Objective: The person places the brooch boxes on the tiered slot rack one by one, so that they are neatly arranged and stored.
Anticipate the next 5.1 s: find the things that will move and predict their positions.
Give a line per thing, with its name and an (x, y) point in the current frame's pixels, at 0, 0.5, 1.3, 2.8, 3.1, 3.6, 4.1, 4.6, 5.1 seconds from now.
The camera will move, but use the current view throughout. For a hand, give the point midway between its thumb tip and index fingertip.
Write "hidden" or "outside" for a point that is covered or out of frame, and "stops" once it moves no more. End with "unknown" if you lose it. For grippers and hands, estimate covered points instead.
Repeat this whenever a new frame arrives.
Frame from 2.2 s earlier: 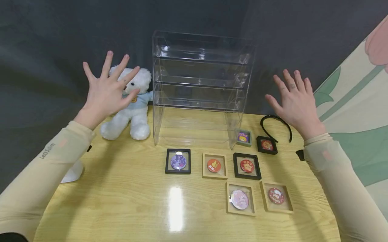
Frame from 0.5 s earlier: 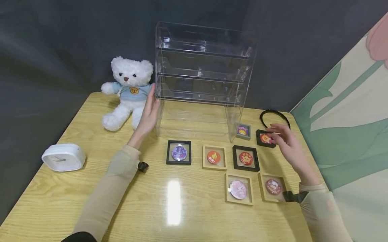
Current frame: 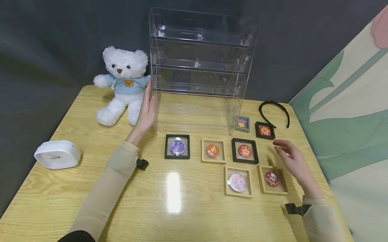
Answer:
wooden frame box with dark red badge: (272, 179) (272, 179) (273, 180) (272, 152) (267, 141) (261, 129) (251, 118) (239, 99) (228, 82)
right hand: (280, 144) (284, 168) (287, 171) (291, 143) (286, 133) (280, 119) (270, 107) (259, 86) (247, 69)

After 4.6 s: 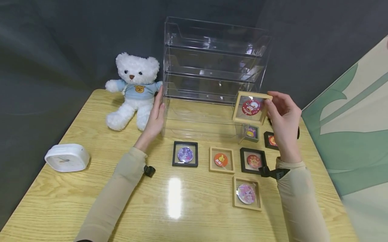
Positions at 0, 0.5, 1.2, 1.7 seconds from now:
wooden frame box with dark red badge: (251, 108) (241, 91) (225, 68) (219, 60)
right hand: (271, 95) (260, 79) (245, 54) (238, 46)

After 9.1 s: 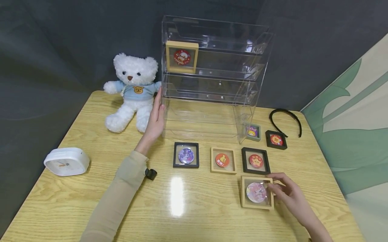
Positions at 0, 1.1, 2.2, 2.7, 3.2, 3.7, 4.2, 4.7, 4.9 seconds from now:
wooden frame box with pink badge: (257, 193) (258, 142) (252, 121) (249, 108) (249, 93) (243, 68) (233, 54) (224, 52) (220, 55)
right hand: (272, 182) (281, 135) (276, 112) (273, 99) (275, 83) (269, 57) (256, 42) (244, 41) (240, 44)

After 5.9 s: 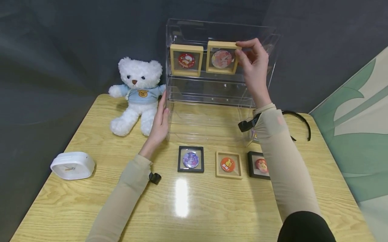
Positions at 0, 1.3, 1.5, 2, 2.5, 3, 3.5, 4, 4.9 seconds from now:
right hand: (240, 47) (240, 53) (245, 54) (269, 79) (287, 122) (287, 144) (283, 156) (278, 164) (276, 165)

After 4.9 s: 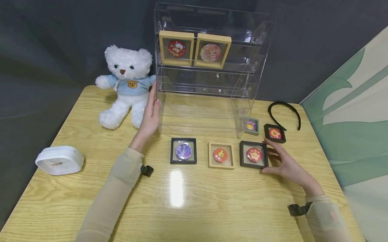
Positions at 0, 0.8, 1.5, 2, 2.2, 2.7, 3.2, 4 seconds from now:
black frame box with red star badge: (254, 155) (256, 155) (256, 158) (258, 156) (262, 148) (268, 120) (267, 81) (262, 40)
right hand: (267, 155) (272, 150) (271, 148) (274, 144) (280, 135) (289, 106) (293, 66) (291, 23)

